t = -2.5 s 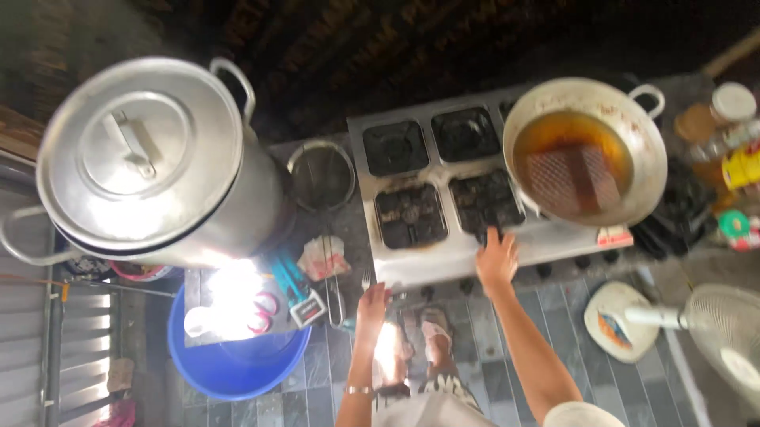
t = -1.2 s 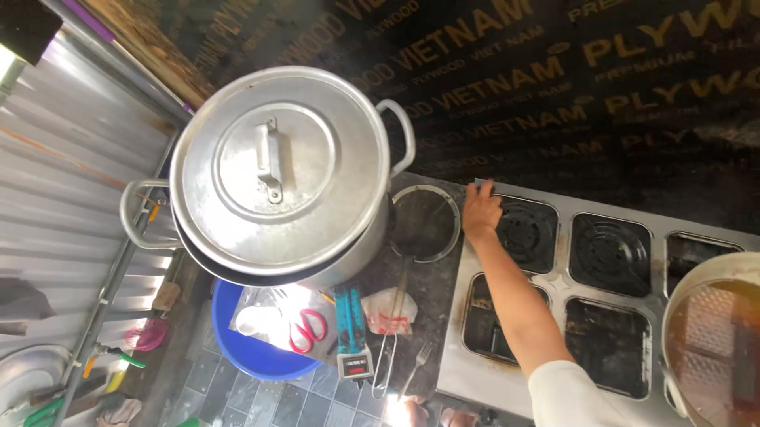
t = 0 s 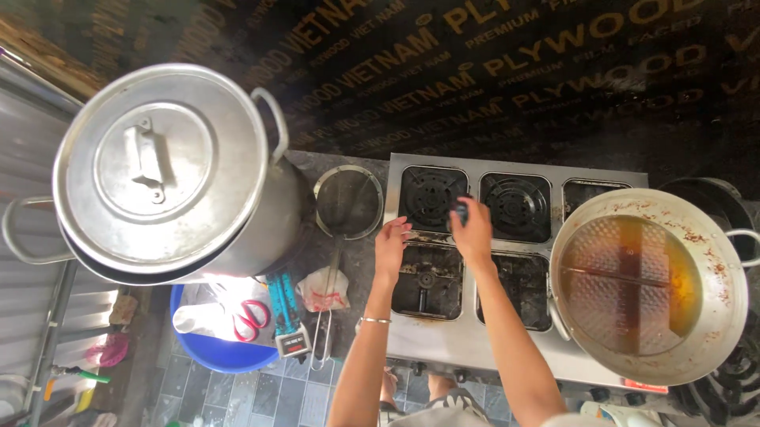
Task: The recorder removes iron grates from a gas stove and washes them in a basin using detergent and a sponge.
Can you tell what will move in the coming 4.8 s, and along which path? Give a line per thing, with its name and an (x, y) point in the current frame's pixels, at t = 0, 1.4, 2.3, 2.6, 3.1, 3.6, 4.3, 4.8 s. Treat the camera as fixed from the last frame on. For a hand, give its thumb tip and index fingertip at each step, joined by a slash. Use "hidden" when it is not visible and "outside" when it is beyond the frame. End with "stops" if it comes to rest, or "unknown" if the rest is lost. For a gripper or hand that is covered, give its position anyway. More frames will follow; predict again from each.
square black iron grate: (432, 198) (423, 192) (422, 194) (423, 199) (429, 199) (501, 238) outside outside
dark patterned cloth: (460, 213) (437, 204) (438, 205) (439, 212) (443, 210) (489, 231) outside (699, 354)
left hand: (398, 225)/(406, 220) (387, 275)/(392, 263) (400, 274)/(407, 263) (392, 280)/(399, 269) (406, 277)/(413, 265) (434, 290)/(441, 278) (531, 355)/(539, 345) (601, 356)/(607, 344)
right hand: (457, 210)/(464, 197) (435, 216)/(440, 199) (432, 213)/(437, 198) (434, 218)/(439, 205) (439, 217)/(442, 202) (480, 236)/(488, 221) (746, 338)/outside (688, 350)/(711, 347)

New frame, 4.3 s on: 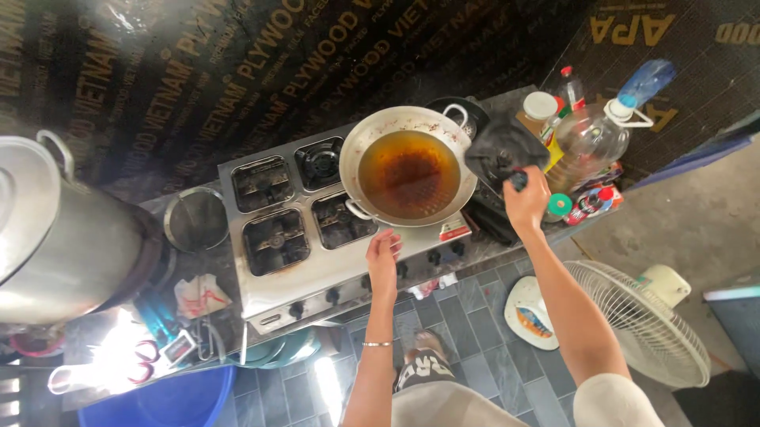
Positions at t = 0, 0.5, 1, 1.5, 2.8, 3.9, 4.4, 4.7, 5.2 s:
square black iron grate: (505, 154) (527, 186) (536, 152) (536, 152) hidden hidden hidden hidden hidden
dark patterned cloth: (518, 180) (517, 215) (520, 201) (485, 164) (297, 126) (328, 144) (281, 155) (311, 143) (288, 144)
left hand: (385, 238)/(392, 232) (430, 223)/(436, 216) (439, 212)/(445, 204) (394, 202)/(403, 194) (201, 236)/(212, 227) (263, 240)/(271, 232) (257, 243)/(263, 235) stops
right hand: (508, 179)/(518, 172) (510, 214)/(522, 207) (513, 200)/(522, 194) (475, 167)/(485, 155) (302, 141)/(297, 121) (333, 153)/(328, 140) (292, 162)/(283, 146) (320, 152)/(312, 147) (298, 149)/(289, 142)

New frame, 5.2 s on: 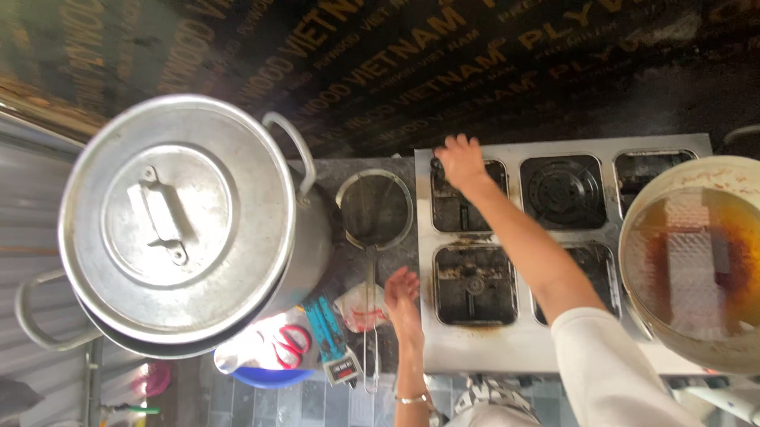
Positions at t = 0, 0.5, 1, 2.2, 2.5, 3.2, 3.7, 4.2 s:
dark patterned cloth: (439, 157) (498, 161) (501, 181) (480, 164) (481, 198) (473, 184) (461, 162) (429, 162)
left hand: (399, 281)/(406, 270) (406, 280)/(412, 269) (409, 279)/(415, 268) (424, 287)/(419, 280) (425, 283)/(423, 279) (431, 290)/(427, 288) (418, 289)/(418, 286) (411, 292)/(411, 289)
right hand: (451, 166)/(441, 154) (502, 188)/(500, 168) (499, 206)/(500, 192) (481, 180)/(476, 171) (483, 212)/(480, 202) (480, 201)/(480, 188) (466, 177)/(467, 162) (434, 172)/(428, 161)

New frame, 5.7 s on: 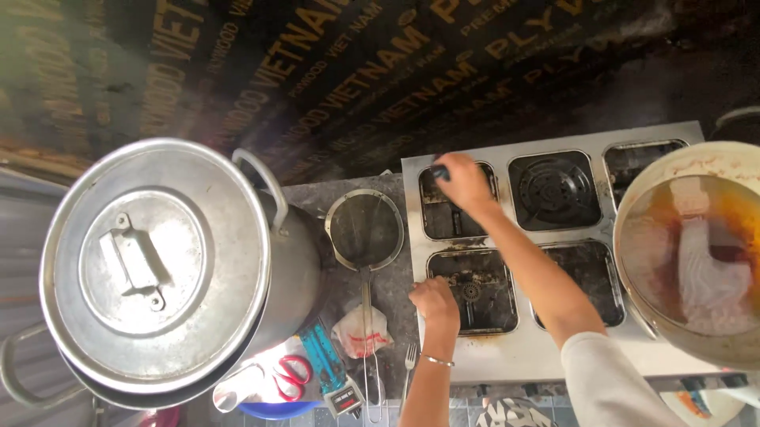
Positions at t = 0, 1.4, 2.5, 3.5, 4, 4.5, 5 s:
dark patterned cloth: (439, 172) (414, 178) (461, 230) (435, 233) (438, 230) (430, 233) (500, 219)
left hand: (436, 293)/(438, 290) (427, 286)/(434, 291) (430, 290)/(433, 291) (425, 291)/(428, 290) (426, 286)/(428, 284) (439, 284)/(431, 287) (434, 275)/(433, 276)
right hand: (441, 175)/(443, 162) (427, 190)/(419, 177) (481, 232)/(452, 226) (455, 234)/(436, 229) (452, 241)/(441, 235) (439, 243)/(432, 238) (495, 227)/(491, 216)

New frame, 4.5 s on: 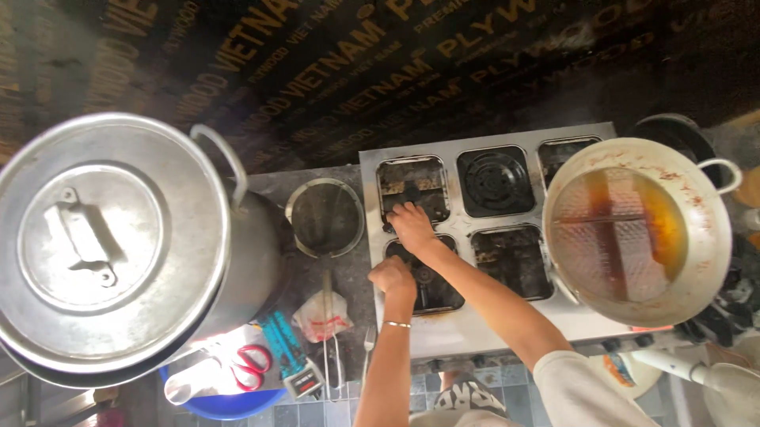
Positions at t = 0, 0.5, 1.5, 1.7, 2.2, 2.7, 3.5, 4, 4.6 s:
two-handled metal wok of oil: (636, 231) (636, 231) (596, 268) (579, 282) (578, 271) (564, 289) (422, 372) (433, 373) (443, 368)
dark patterned cloth: (393, 218) (454, 196) (742, 211) (681, 202) (649, 195) (628, 168) (520, 230) (515, 234) (529, 235)
left hand: (404, 268)/(398, 271) (400, 261)/(398, 263) (472, 305)/(464, 313) (463, 307)/(457, 321) (461, 301)/(458, 313) (415, 342)/(424, 353) (278, 381)/(289, 384) (275, 369)/(296, 388) (280, 362)/(281, 368)
right hand: (402, 227)/(395, 223) (450, 203)/(446, 194) outside/(746, 189) (728, 204)/(687, 198) (683, 172)/(660, 186) (663, 137)/(638, 147) (540, 216)/(535, 219) (539, 222)/(528, 225) (553, 222)/(543, 226)

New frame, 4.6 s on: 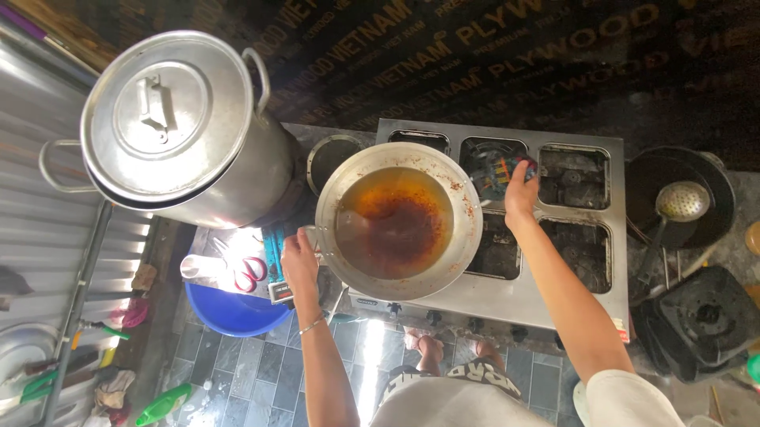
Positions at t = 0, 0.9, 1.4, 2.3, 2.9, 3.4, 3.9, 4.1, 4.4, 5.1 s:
square black iron grate: (489, 166) (489, 166) (472, 186) (451, 167) (436, 161) (445, 149) (482, 166) (552, 197) (618, 262) (603, 287)
two-handled metal wok of oil: (398, 221) (360, 244) stops
dark patterned cloth: (502, 172) (453, 201) (433, 208) (428, 203) (431, 189) (433, 181) (445, 187) (494, 215) (563, 278) (568, 307)
left hand: (300, 230)/(301, 239) (422, 258)/(423, 249) (408, 262)/(408, 254) (424, 269)/(425, 262) (432, 262)/(434, 254) (436, 261)/(438, 252) (445, 278)/(449, 270) (441, 282)/(446, 273) (457, 268)/(458, 263) (457, 268)/(459, 262)
right hand: (521, 162)/(517, 167) (452, 214)/(462, 203) (432, 227)/(439, 214) (430, 218)/(434, 201) (432, 204)/(439, 195) (431, 195)/(437, 185) (446, 201)/(454, 198) (485, 226)/(496, 217) (552, 284)/(565, 279) (556, 307)/(572, 311)

